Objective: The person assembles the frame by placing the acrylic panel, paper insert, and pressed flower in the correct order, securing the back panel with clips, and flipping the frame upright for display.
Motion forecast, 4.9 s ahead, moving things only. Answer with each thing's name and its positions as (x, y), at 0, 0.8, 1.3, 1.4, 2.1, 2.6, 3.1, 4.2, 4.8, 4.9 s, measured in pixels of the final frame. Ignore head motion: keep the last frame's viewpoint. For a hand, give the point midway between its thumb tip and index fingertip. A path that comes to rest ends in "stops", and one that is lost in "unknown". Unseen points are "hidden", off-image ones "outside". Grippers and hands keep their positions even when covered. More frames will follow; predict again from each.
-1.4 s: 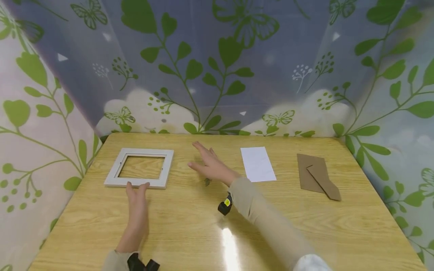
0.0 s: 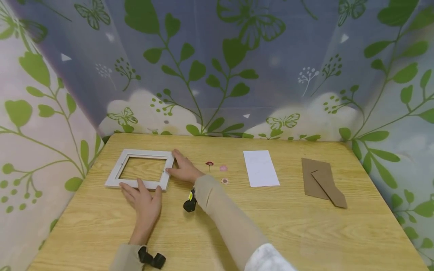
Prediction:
white picture frame: (142, 169) (143, 176) (145, 183) (145, 186) (151, 200) (161, 216) (174, 228) (210, 234) (225, 233) (226, 232)
left hand: (151, 179) (152, 188) (152, 197) (152, 199) (154, 215) (156, 232) (165, 241) (198, 237) (211, 244) (211, 244)
right hand: (173, 157) (174, 163) (175, 169) (175, 171) (182, 197) (188, 215) (201, 239) (234, 240) (248, 239) (248, 239)

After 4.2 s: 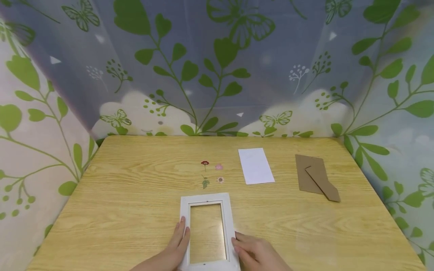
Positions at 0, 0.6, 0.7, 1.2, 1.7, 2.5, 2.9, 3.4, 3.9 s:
white picture frame: (207, 233) (221, 231) (222, 230) (222, 231) stops
left hand: (195, 236) (207, 242) (207, 242) (205, 222) (203, 213) (204, 211) stops
right hand: (230, 237) (244, 236) (244, 236) (242, 227) (240, 218) (243, 215) (244, 216) (271, 203) (308, 199)

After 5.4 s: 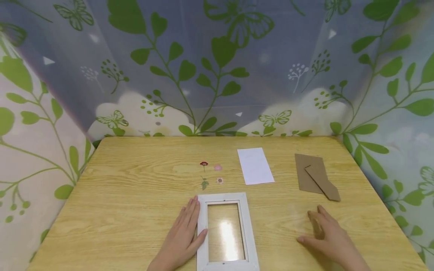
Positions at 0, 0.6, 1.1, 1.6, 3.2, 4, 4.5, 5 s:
clear acrylic panel: (314, 230) (314, 230) (314, 230) (314, 230) hidden (311, 228) (308, 228) (305, 228)

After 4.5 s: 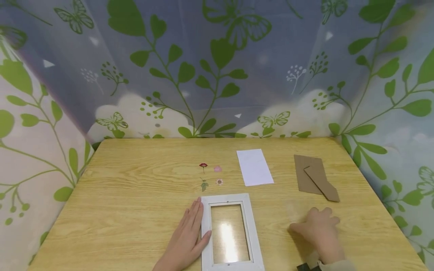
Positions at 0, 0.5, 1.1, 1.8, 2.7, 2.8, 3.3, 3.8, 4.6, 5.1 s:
clear acrylic panel: (308, 229) (305, 229) (305, 227) (304, 227) (290, 221) (284, 222) (253, 225) (231, 230) (230, 233) (229, 233)
right hand: (297, 220) (291, 222) (292, 219) (310, 205) (290, 185) (287, 185) (262, 192) (238, 202) (228, 214) (226, 214)

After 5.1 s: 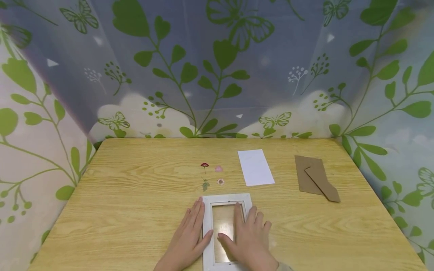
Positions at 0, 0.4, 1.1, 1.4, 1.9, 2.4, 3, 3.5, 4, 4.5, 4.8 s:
right hand: (228, 214) (237, 210) (252, 212) (246, 215) (242, 214) (242, 213) (243, 209) (243, 211) (243, 212) (241, 215) (237, 216)

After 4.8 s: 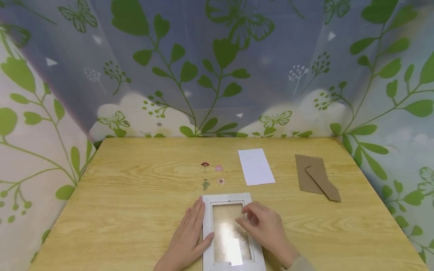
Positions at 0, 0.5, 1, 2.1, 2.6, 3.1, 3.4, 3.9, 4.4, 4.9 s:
right hand: (237, 215) (235, 238) (229, 238) (225, 239) (230, 228) (237, 218) (238, 218) (243, 207) (234, 175) (216, 159)

